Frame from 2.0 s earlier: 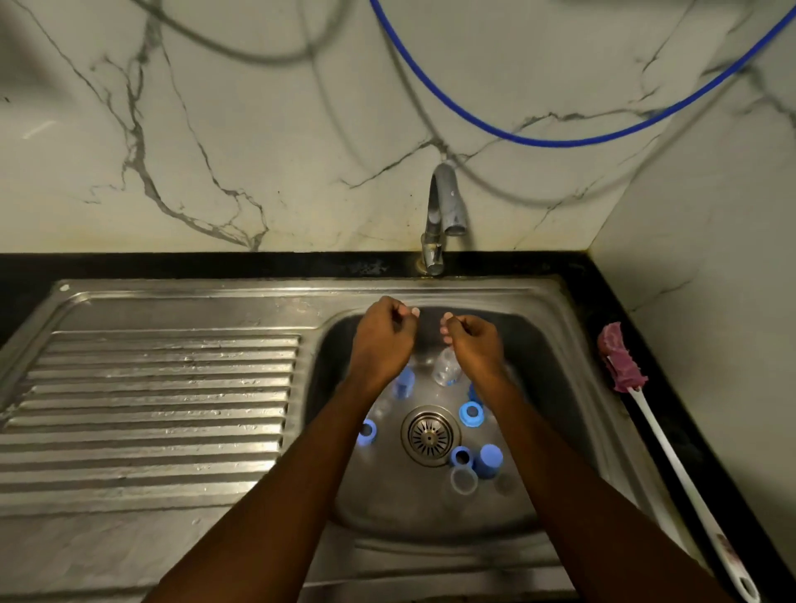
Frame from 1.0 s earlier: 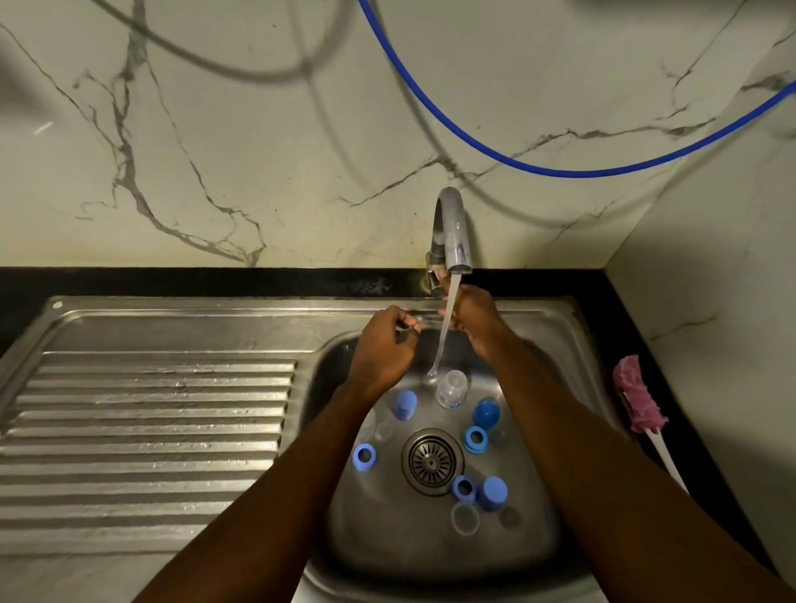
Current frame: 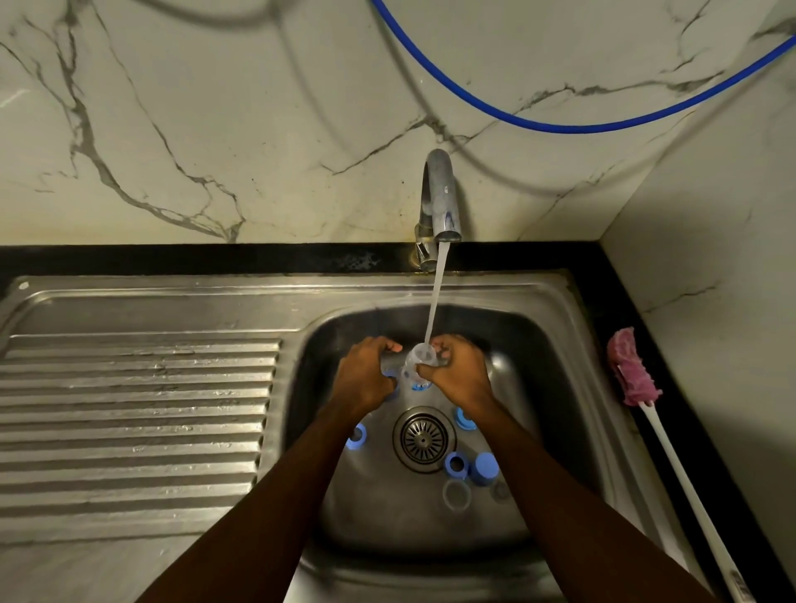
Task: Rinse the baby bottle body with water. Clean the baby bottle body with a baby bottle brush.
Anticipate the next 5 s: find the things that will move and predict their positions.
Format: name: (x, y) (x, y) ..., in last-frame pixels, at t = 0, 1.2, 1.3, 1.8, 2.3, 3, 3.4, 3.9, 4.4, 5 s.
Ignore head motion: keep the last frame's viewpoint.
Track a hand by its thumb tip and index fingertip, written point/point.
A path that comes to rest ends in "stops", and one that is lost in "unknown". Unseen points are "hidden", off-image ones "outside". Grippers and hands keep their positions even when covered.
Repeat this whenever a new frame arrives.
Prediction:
clear baby bottle body: (420, 366) (392, 349) (392, 350) (437, 362) (522, 392) (438, 422) (386, 425) (373, 427) (374, 421) (396, 431)
bottle brush with pink sponge and white handle: (673, 458) (673, 458) (673, 458) (673, 458) (650, 363) (515, 422) (610, 540) (616, 534) (566, 447) (522, 390)
left hand: (395, 382)/(394, 347) (400, 378)/(385, 341) (402, 380)/(385, 343) (444, 391)/(429, 353) (524, 419)/(510, 380) (459, 440)/(433, 395) (406, 453)/(393, 396) (399, 456)/(385, 391) (391, 452)/(387, 385) (416, 467)/(403, 402)
right hand: (417, 368)/(425, 350) (425, 247)/(439, 254) (426, 245)/(437, 262) (497, 316)/(494, 323) (617, 385)/(629, 339) (486, 393)/(481, 376) (418, 428)/(411, 407) (418, 452)/(430, 410) (415, 431)/(428, 386) (426, 409)/(424, 407)

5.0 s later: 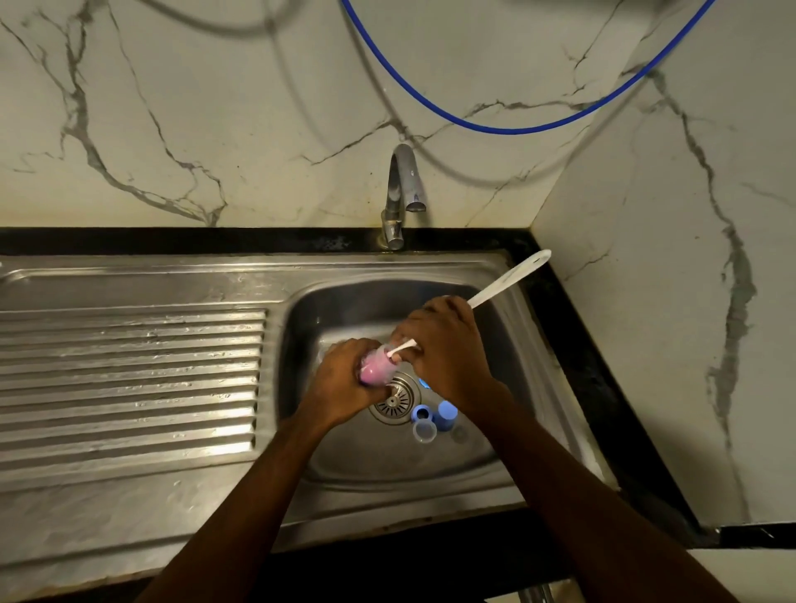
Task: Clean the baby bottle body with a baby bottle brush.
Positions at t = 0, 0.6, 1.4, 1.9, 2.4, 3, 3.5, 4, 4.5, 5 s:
clear baby bottle body: (378, 366) (368, 355) (362, 361) (362, 352) (361, 363) (365, 362) (360, 367) stops
bottle brush with pink sponge and white handle: (473, 302) (466, 275) (473, 309) (484, 307) (478, 314) (458, 310) (462, 323) (465, 327) (465, 323) (465, 320)
left hand: (394, 395)/(380, 349) (387, 381)/(371, 341) (377, 392)/(370, 350) (373, 382)/(365, 339) (371, 396)/(366, 355) (373, 398)/(370, 355) (370, 401)/(366, 355) (372, 402)/(368, 360) stops
right hand: (402, 344)/(400, 343) (423, 292)/(428, 311) (431, 311)/(425, 331) (445, 304)/(435, 322) (439, 311)/(431, 333) (411, 316)/(403, 341) (425, 319)/(415, 342) (427, 325)/(415, 349) (430, 317)/(422, 340) (431, 316)/(422, 339)

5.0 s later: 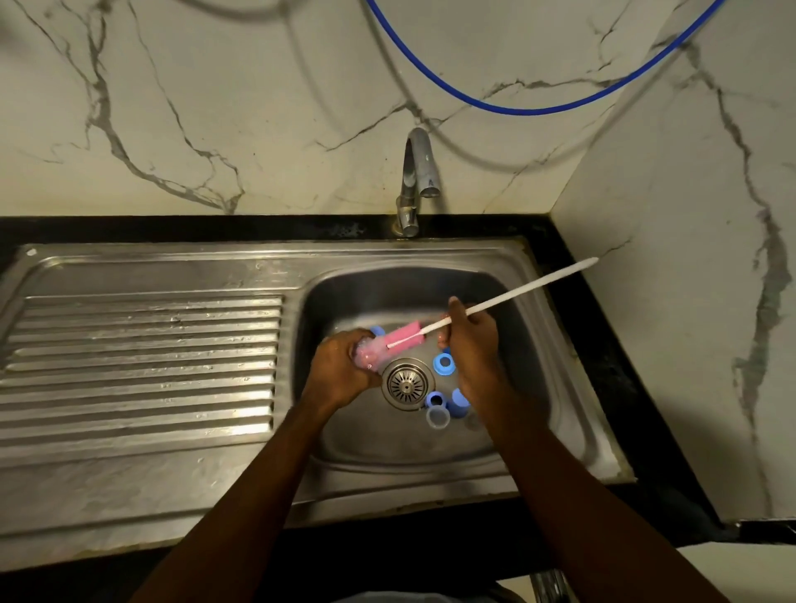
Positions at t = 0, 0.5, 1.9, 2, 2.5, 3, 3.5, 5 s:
clear baby bottle body: (371, 352) (372, 352) (369, 357) (380, 358) (372, 355) (384, 360) (380, 363) (398, 362)
bottle brush with pink sponge and white handle: (479, 307) (483, 304) (452, 344) (495, 350) (535, 400) (449, 358) (502, 445) (497, 481)
left hand: (383, 389)/(386, 346) (382, 385)/(382, 346) (371, 390)/(373, 351) (379, 389)/(380, 350) (367, 383)/(371, 342) (366, 385)/(372, 337) (400, 339)/(393, 348) (374, 327)/(407, 336)
right hand: (446, 303)/(436, 327) (450, 301)/(434, 329) (436, 331)/(450, 352) (407, 355)/(416, 342) (416, 366)/(421, 363) (437, 347)/(447, 376) (456, 332)/(443, 337) (408, 325)/(409, 324)

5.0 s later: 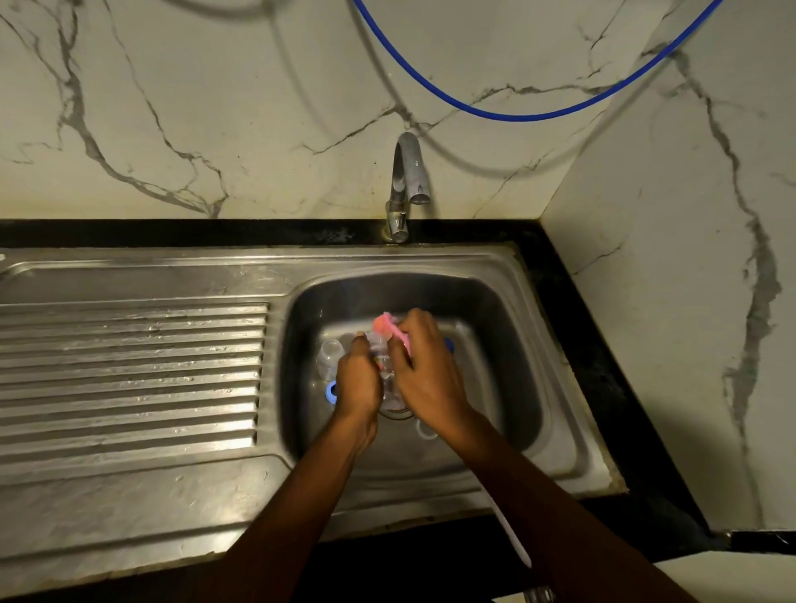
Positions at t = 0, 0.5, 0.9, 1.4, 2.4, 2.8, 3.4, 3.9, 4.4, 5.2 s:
clear baby bottle body: (387, 373) (396, 376) (399, 378) (401, 388) (398, 392) (404, 393) (406, 384) (401, 379) (407, 366) (395, 365)
bottle brush with pink sponge and white handle: (489, 497) (473, 452) (459, 447) (411, 340) (406, 358) (406, 356) (487, 468) (422, 340) (474, 453) (461, 456)
left hand: (362, 337)/(396, 346) (366, 327)/(401, 338) (385, 333)/(410, 347) (387, 344)/(410, 351) (384, 335)/(410, 348) (397, 345)/(416, 351) (392, 336)/(424, 350) (385, 328)/(421, 345) (387, 324)/(411, 334) (375, 323)/(405, 334)
right hand: (397, 335)/(397, 334) (408, 336)/(407, 341) (415, 334)/(415, 339) (403, 345)/(409, 348) (402, 357)/(402, 355) (404, 351)/(402, 347) (415, 344)/(418, 343) (412, 342)/(413, 341) (419, 334)/(420, 340) (410, 327)/(412, 327)

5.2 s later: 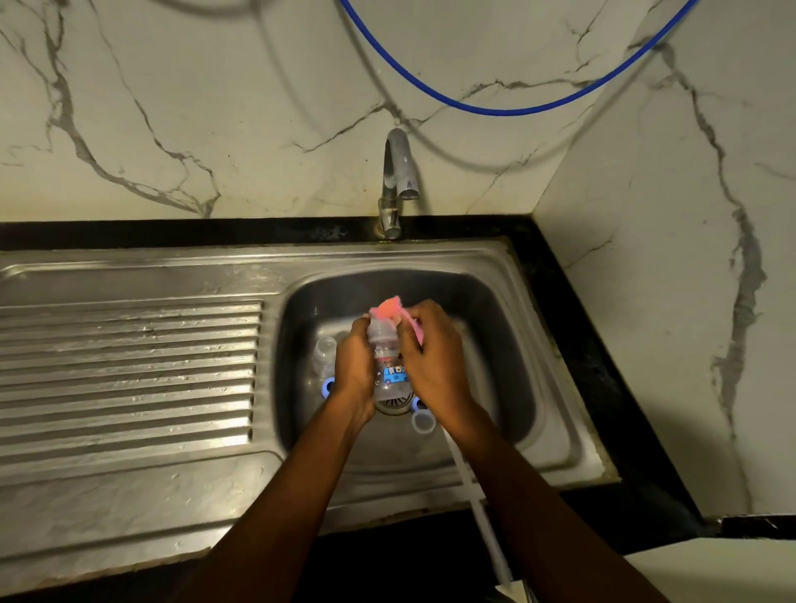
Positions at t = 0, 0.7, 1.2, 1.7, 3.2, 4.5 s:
bottle brush with pink sponge and white handle: (454, 448) (462, 450) (409, 324) (470, 451) (482, 454) (488, 449)
left hand: (367, 319)/(398, 328) (385, 312)/(413, 327) (371, 312)/(410, 326) (372, 326)/(397, 336) (364, 302)/(406, 321) (384, 316)/(412, 330)
right hand: (402, 321)/(404, 322) (403, 329)/(406, 326) (397, 327)/(401, 329) (399, 334)/(402, 338) (401, 333)/(402, 330) (413, 329)/(415, 332)

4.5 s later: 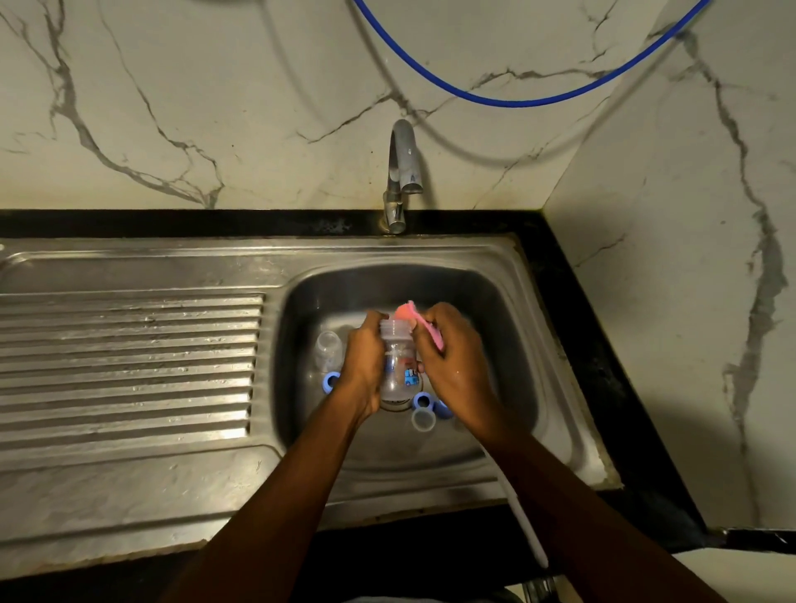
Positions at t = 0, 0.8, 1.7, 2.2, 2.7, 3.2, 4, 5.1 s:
clear baby bottle body: (398, 361) (389, 371) (405, 335) (400, 349) (395, 346) (414, 309) (415, 317) (412, 323)
bottle brush with pink sponge and white handle: (486, 453) (502, 501) (467, 428) (416, 316) (489, 434) (498, 412) (508, 430) (501, 438)
clear bottle cap: (423, 419) (423, 419) (423, 419) (423, 419) (423, 419) (423, 419) (423, 419) (412, 375)
left hand: (384, 313)/(413, 327) (376, 311)/(404, 325) (398, 308)/(411, 311) (391, 303)/(414, 315) (380, 291)/(419, 321) (430, 319)/(418, 300) (420, 333)/(412, 313) (424, 380)/(416, 377)
right hand: (413, 327)/(415, 330) (396, 337)/(396, 330) (422, 305)/(424, 312) (410, 321)/(413, 319) (425, 312)/(428, 319) (451, 315)/(440, 314) (470, 342)/(469, 351) (455, 347)/(456, 356)

